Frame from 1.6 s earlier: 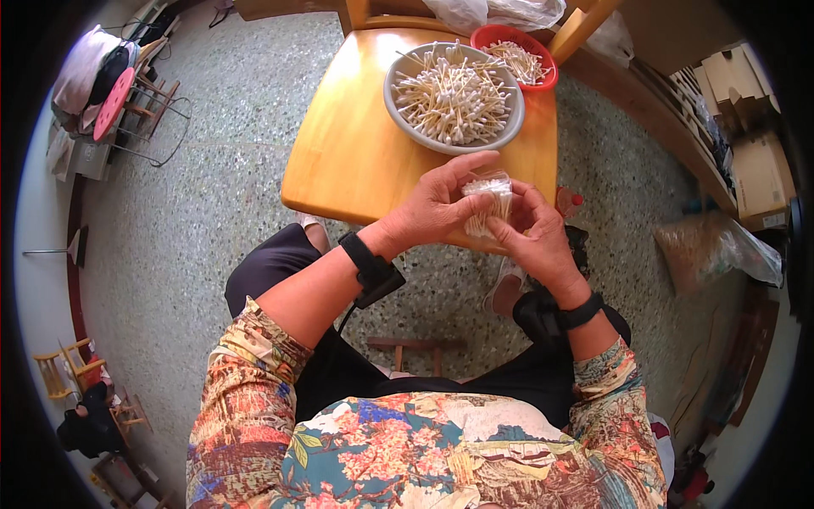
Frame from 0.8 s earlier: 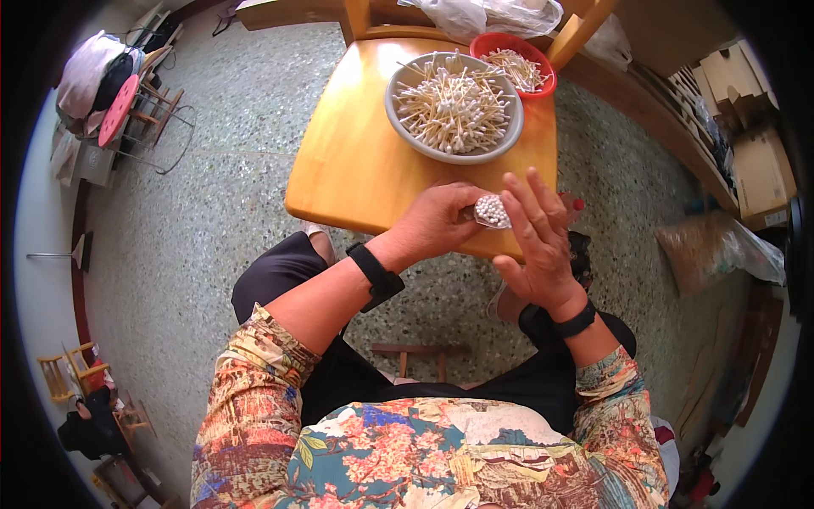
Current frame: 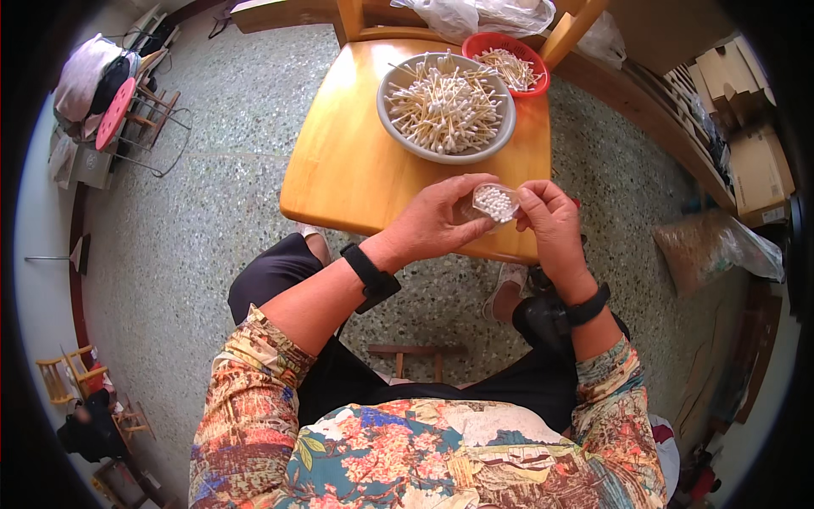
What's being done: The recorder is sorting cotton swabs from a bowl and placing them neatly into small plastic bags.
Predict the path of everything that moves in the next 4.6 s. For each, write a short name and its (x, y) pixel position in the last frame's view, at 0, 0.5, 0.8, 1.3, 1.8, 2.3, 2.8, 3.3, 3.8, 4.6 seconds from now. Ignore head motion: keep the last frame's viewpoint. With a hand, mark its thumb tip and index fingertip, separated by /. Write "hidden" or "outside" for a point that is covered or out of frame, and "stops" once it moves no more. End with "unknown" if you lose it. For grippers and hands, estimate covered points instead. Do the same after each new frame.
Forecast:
clear zip bag filled with cotton swabs: (493, 204) (494, 192) (489, 203) (486, 198) (486, 193) (482, 191) (477, 202) (488, 217) (495, 197) (494, 200)
left hand: (492, 219)/(498, 192) (480, 189)/(483, 180) (468, 176)/(475, 172) (487, 205)/(498, 191) (484, 206)/(495, 193) (490, 206)/(493, 177) (491, 218)/(500, 195) (491, 231)/(505, 213) (496, 228)/(505, 206) (499, 231)/(508, 212)
right hand: (524, 190)/(520, 191) (517, 189)/(511, 179) (495, 213)/(489, 201) (502, 205)/(488, 198) (487, 215)/(483, 204) (483, 217)/(481, 207) (508, 210)/(530, 168) (505, 199)/(502, 192) (537, 182)/(523, 165) (528, 185)/(526, 181)

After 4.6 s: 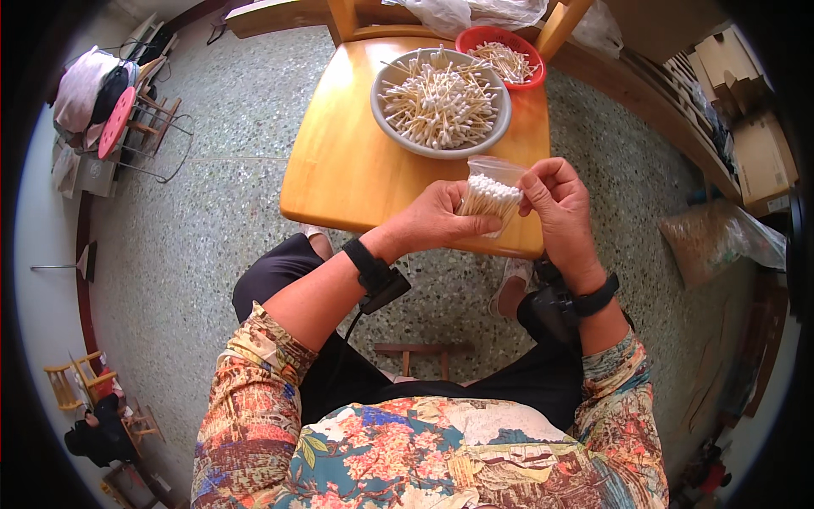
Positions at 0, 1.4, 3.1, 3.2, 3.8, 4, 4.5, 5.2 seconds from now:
clear zip bag filled with cotton swabs: (492, 195) (496, 195) (502, 211) (503, 211) (495, 210) (496, 199) (508, 202) (509, 209)
left hand: (498, 226)/(507, 206) (494, 219)/(508, 211) (507, 257)/(523, 228) (507, 258)/(523, 227) (503, 234)/(512, 210) (497, 223)/(504, 213) (497, 229)/(499, 169) (507, 250)/(518, 230)
right hand: (525, 178)/(524, 174) (505, 201)/(498, 173) (532, 172)/(524, 181) (532, 172)/(525, 180) (518, 198)/(521, 195) (557, 177)/(546, 189) (542, 189)/(544, 188) (527, 179)/(523, 175)

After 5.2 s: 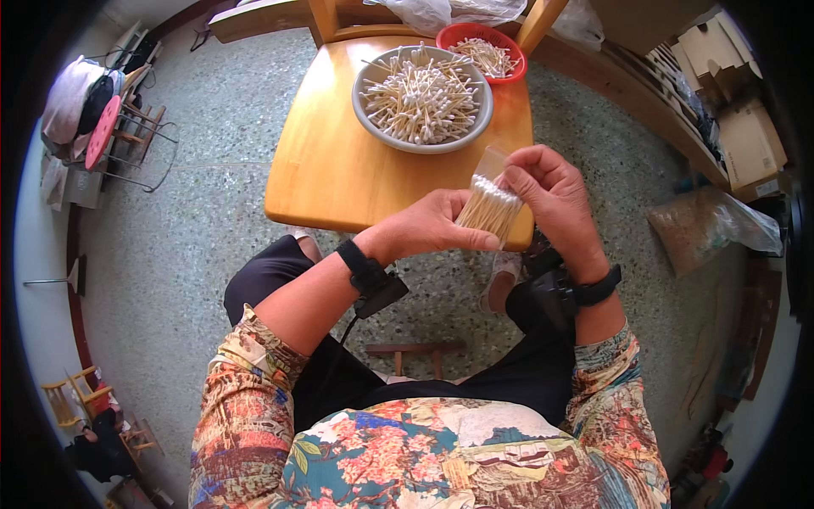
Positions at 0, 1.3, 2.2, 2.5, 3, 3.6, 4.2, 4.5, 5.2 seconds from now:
clear zip bag filled with cotton swabs: (492, 201) (468, 178) (471, 181) (475, 185) (488, 179) (468, 200) (475, 199) (479, 198) (492, 194)
left hand: (493, 242)/(503, 222) (490, 201)/(493, 188) (488, 202)/(500, 193) (490, 210)/(508, 202) (493, 217)/(500, 202) (479, 211)/(484, 205) (471, 206)/(474, 201) (487, 215)/(496, 196) (465, 161)/(496, 175)
right hand: (509, 169)/(505, 166) (494, 190)/(509, 174) (504, 173)/(503, 159) (497, 187)/(483, 185) (495, 191)/(485, 176) (471, 232)/(475, 173) (457, 254)/(456, 191) (497, 195)/(500, 172) (522, 156)/(509, 159)

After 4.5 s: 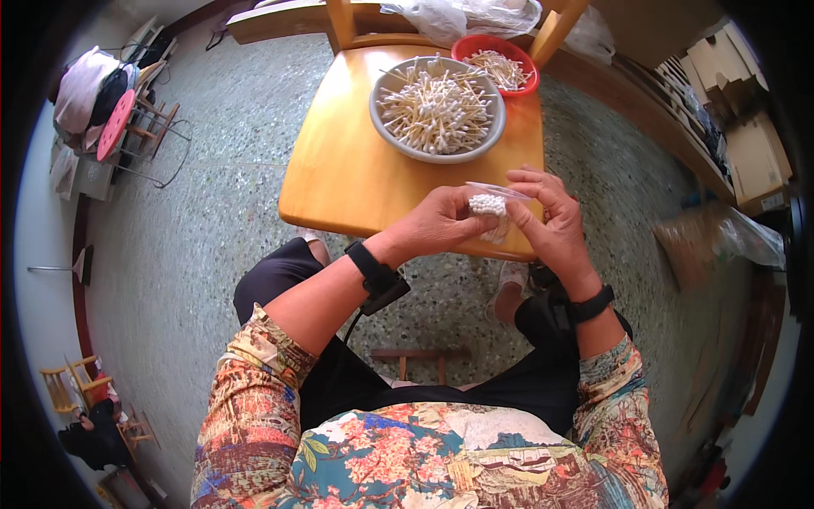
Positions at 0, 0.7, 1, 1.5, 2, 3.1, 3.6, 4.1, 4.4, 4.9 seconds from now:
clear zip bag filled with cotton swabs: (491, 207) (504, 204) (493, 273) (481, 463) (495, 498) (491, 455) (480, 440) (468, 403) (470, 405) (457, 384)
left hand: (499, 224)/(508, 206) (479, 171)/(508, 186) (484, 254)/(491, 235) (474, 459)/(489, 435) (495, 497)/(509, 475) (481, 433)/(495, 411) (446, 401)/(474, 392) (466, 361)/(484, 347) (454, 360)/(485, 348) (447, 338)/(463, 334)
right hand: (509, 205)/(512, 183) (534, 168)/(522, 170) (522, 251)/(511, 242) (523, 447)/(522, 429) (535, 490)/(538, 476) (557, 437)/(540, 426) (541, 420)/(522, 414) (520, 362)/(502, 370) (522, 361)/(505, 372) (525, 346)/(495, 342)

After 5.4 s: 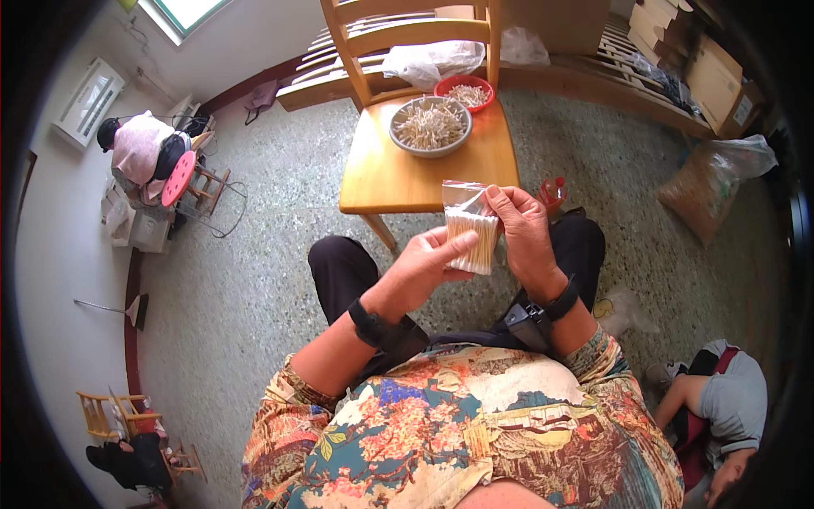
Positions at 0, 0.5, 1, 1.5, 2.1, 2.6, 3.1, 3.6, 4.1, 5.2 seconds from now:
clear zip bag filled with cotton swabs: (469, 232) (343, 144) (386, 102) (407, 109) (384, 112) (382, 112) stops
left hand: (467, 230)/(482, 234) (347, 149)/(355, 158) (387, 105)/(388, 111) (395, 109)/(389, 118) (392, 114)/(370, 115) (387, 126)/(383, 120) (379, 129)/(372, 123) (339, 119)/(338, 113) (459, 144)/(464, 138) (439, 161)/(439, 153)
right hand: (493, 190)/(483, 200) (510, 196)/(494, 204) (521, 224)/(509, 232) (511, 224)/(500, 234) (509, 226)/(499, 237) (506, 227)/(496, 237) (506, 228)/(496, 237) (492, 220)/(482, 229) (498, 101)/(498, 105) (476, 73)/(477, 67)

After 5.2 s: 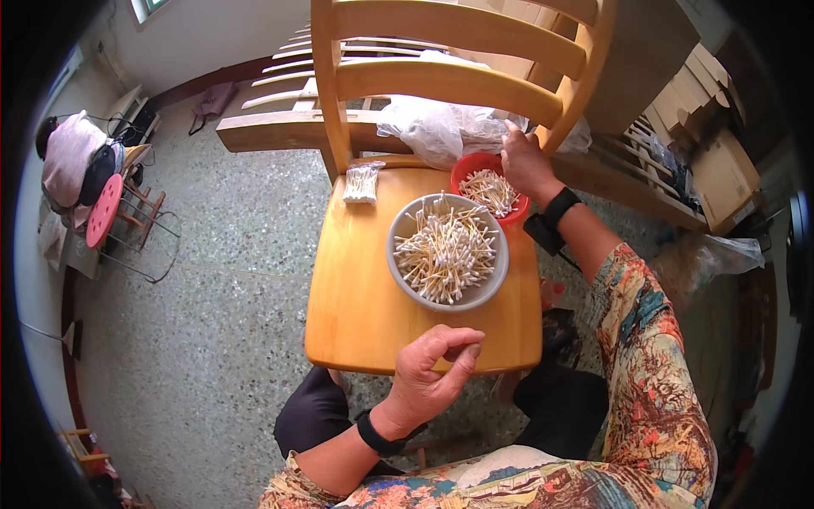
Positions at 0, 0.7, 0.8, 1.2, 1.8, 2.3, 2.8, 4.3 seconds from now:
empty clear zip bag: hidden (519, 175) (521, 208) (494, 382) (489, 427) (509, 437) (488, 452) (483, 279)
left hand: (475, 346)/(477, 333) (480, 340)/(483, 326) (482, 337)/(485, 321) (470, 374)/(477, 367) (463, 427)/(463, 420) (490, 449)/(492, 448) (477, 448)/(476, 446) (445, 295)/(442, 281)
right hand: (507, 151)/(507, 139) (546, 178)/(535, 182) (566, 220)/(547, 221) (531, 403)/(520, 399) (507, 452)/(520, 441) (500, 454)/(506, 446) (494, 456)/(499, 452) (510, 283)/(504, 284)

